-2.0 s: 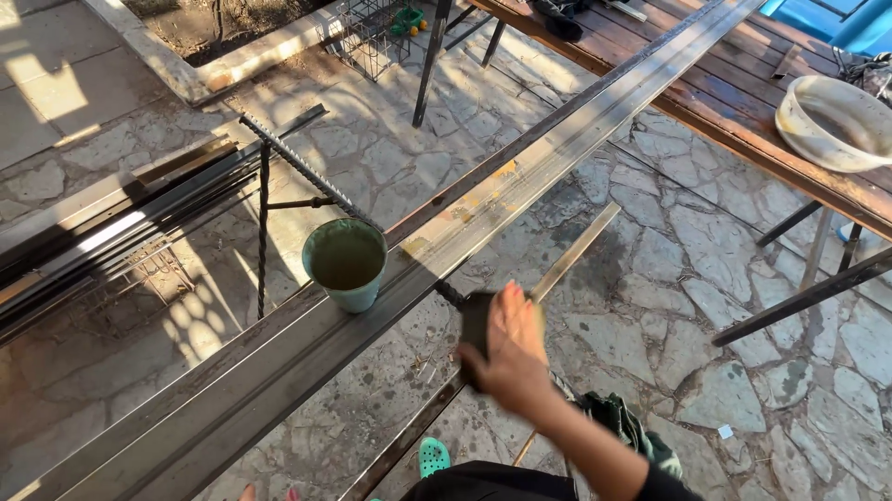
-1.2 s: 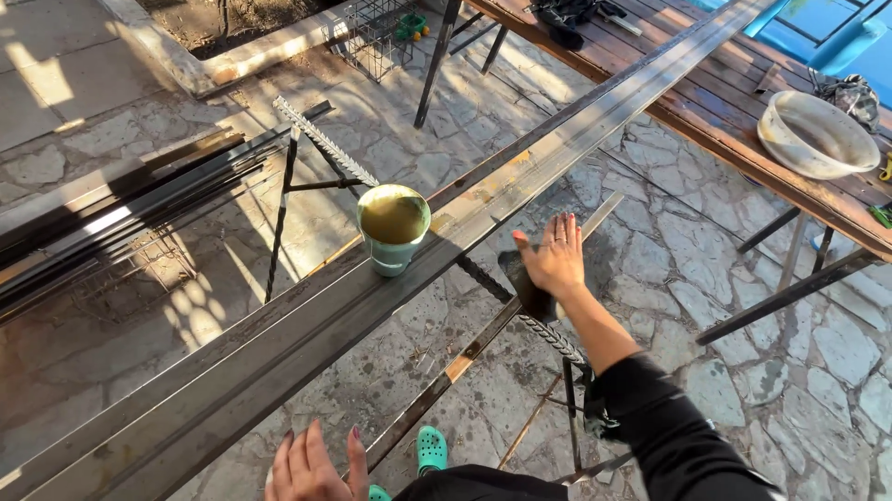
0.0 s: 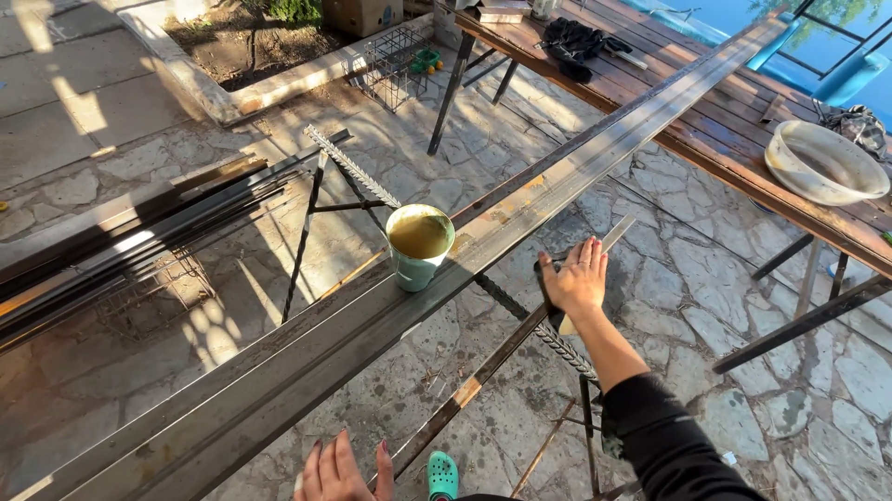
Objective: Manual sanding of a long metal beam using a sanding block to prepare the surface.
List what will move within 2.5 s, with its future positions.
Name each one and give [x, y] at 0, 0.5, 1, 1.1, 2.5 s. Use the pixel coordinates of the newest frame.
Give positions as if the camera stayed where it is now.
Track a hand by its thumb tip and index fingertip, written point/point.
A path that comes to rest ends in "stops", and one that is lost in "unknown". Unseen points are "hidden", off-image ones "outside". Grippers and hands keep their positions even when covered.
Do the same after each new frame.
dark sandpaper sheet: [563, 289] [526, 321] [510, 348] [536, 323] [535, 330]
left hand: [382, 445]/[344, 434] [389, 446]/[350, 433] [410, 453]/[356, 437] [410, 455]/[355, 438] [389, 448]/[331, 437]
right hand: [541, 249]/[584, 238] [484, 273]/[525, 253] [481, 308]/[518, 276] [511, 279]/[549, 259] [517, 386]/[525, 316]

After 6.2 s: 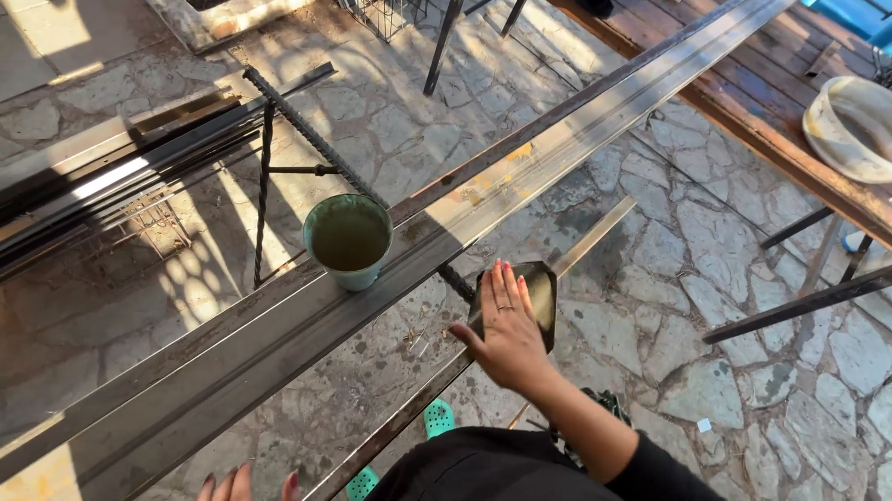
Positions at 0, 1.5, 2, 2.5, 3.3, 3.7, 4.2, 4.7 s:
dark sandpaper sheet: [519, 306] [461, 377] [396, 441] [442, 361] [416, 404] [418, 400] [507, 329] [520, 325]
left hand: [290, 472]/[248, 466] outside/[277, 446] [351, 497]/[278, 450] [351, 482]/[282, 442] [341, 466]/[278, 429] [443, 461]/[415, 376] [521, 380]/[523, 316] [531, 384]/[538, 312]
right hand: [448, 327]/[486, 267] [394, 403]/[465, 334] outside/[388, 406] [358, 395]/[400, 323] [325, 457]/[354, 363] [524, 393]/[557, 338] [601, 398]/[639, 368] [598, 398]/[634, 362]

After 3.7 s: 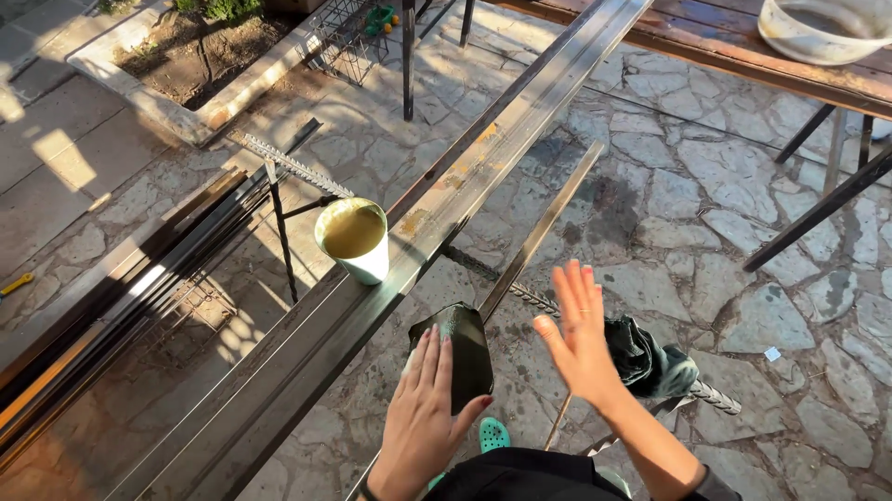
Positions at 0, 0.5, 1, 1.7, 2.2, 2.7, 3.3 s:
dark sandpaper sheet: [454, 355] [517, 279] [526, 271] [503, 310] [519, 276] [545, 249] [579, 190]
left hand: [490, 399]/[447, 336] [542, 318]/[527, 264] [551, 319]/[539, 256] [528, 363]/[510, 296] [550, 340]/[543, 275] [562, 290]/[548, 238] [599, 225]/[586, 178]
right hand: [539, 319]/[555, 268] [618, 314]/[649, 282] [616, 316]/[642, 277] [618, 311]/[638, 272] [626, 311]/[643, 276] [621, 309]/[645, 277] [615, 309]/[641, 278]

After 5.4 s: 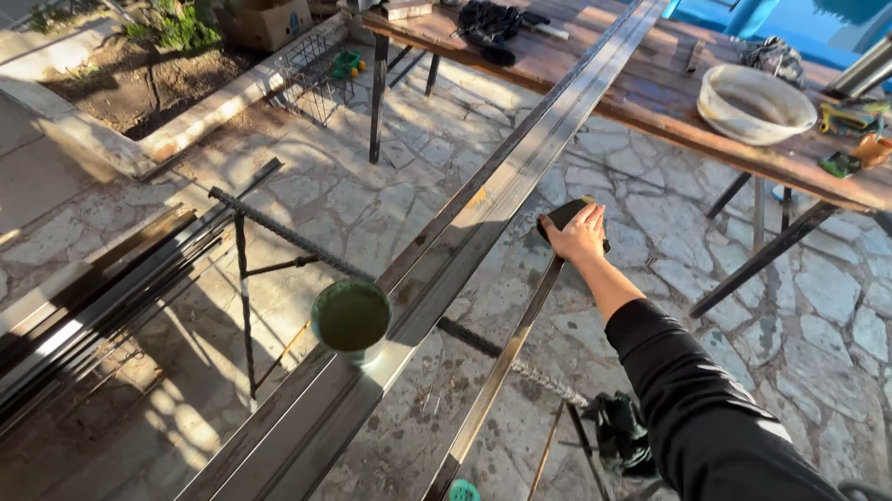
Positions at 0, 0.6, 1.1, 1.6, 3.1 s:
dark sandpaper sheet: [569, 225] [518, 317] [489, 397] [469, 433] [468, 455]
right hand: [539, 222]/[595, 205] [479, 316]/[540, 289] [426, 405]/[492, 350] [402, 454]/[471, 384] [419, 449]/[448, 403]

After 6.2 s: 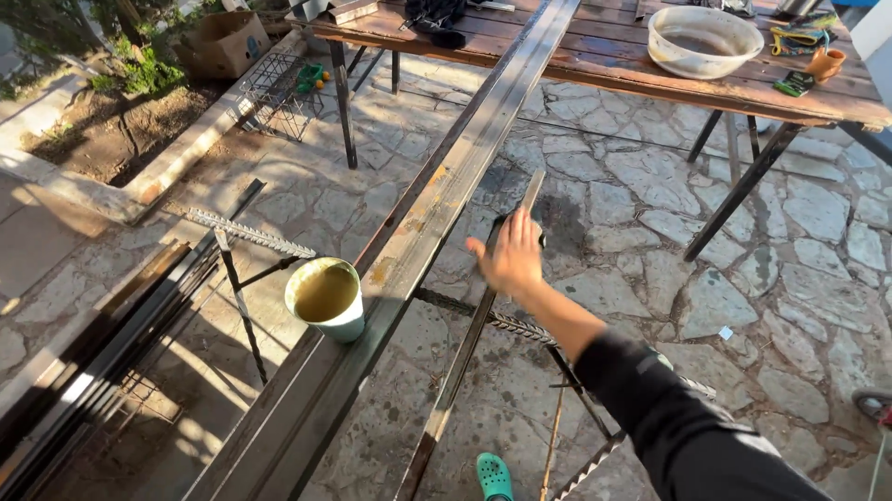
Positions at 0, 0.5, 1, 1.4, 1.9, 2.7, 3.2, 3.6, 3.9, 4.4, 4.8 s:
dark sandpaper sheet: [513, 239] [500, 269] [537, 189] [484, 302] [460, 359] [417, 458] [407, 491] [402, 489] [420, 487] outside [415, 484]
right hand: [463, 244]/[511, 216] [443, 290]/[488, 247] [491, 178]/[536, 164] [430, 316]/[477, 267] [412, 361]/[465, 318] [355, 470]/[412, 392] outside/[393, 429] outside/[391, 429] outside/[416, 445] outside outside/[400, 430]

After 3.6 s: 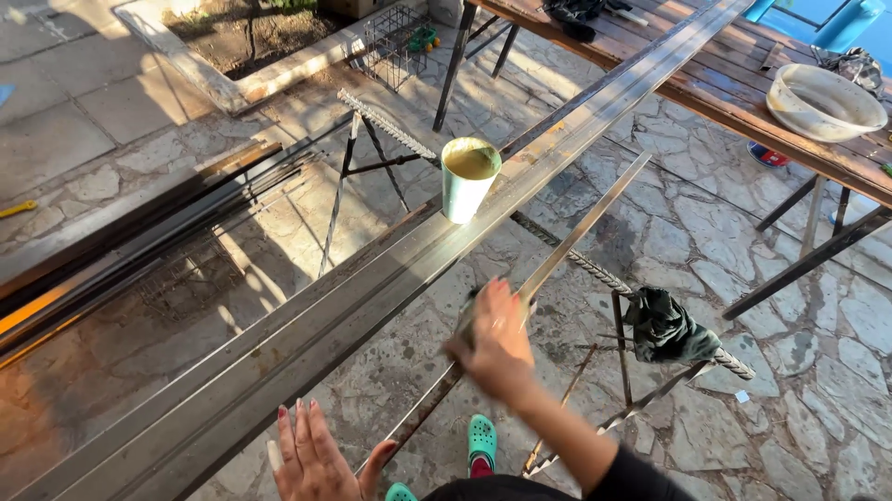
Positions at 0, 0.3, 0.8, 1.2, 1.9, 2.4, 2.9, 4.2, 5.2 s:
dark sandpaper sheet: [488, 323] [511, 316] [487, 361] [506, 314] [494, 324] [459, 393] [524, 301] [456, 361] [515, 292]
right hand: [436, 345]/[489, 279] [474, 352]/[511, 291] [466, 409]/[478, 328] [470, 349]/[497, 281] [458, 369]/[487, 285] [450, 463]/[447, 360] [486, 335]/[527, 273] [423, 404]/[430, 323] [461, 291]/[489, 259]

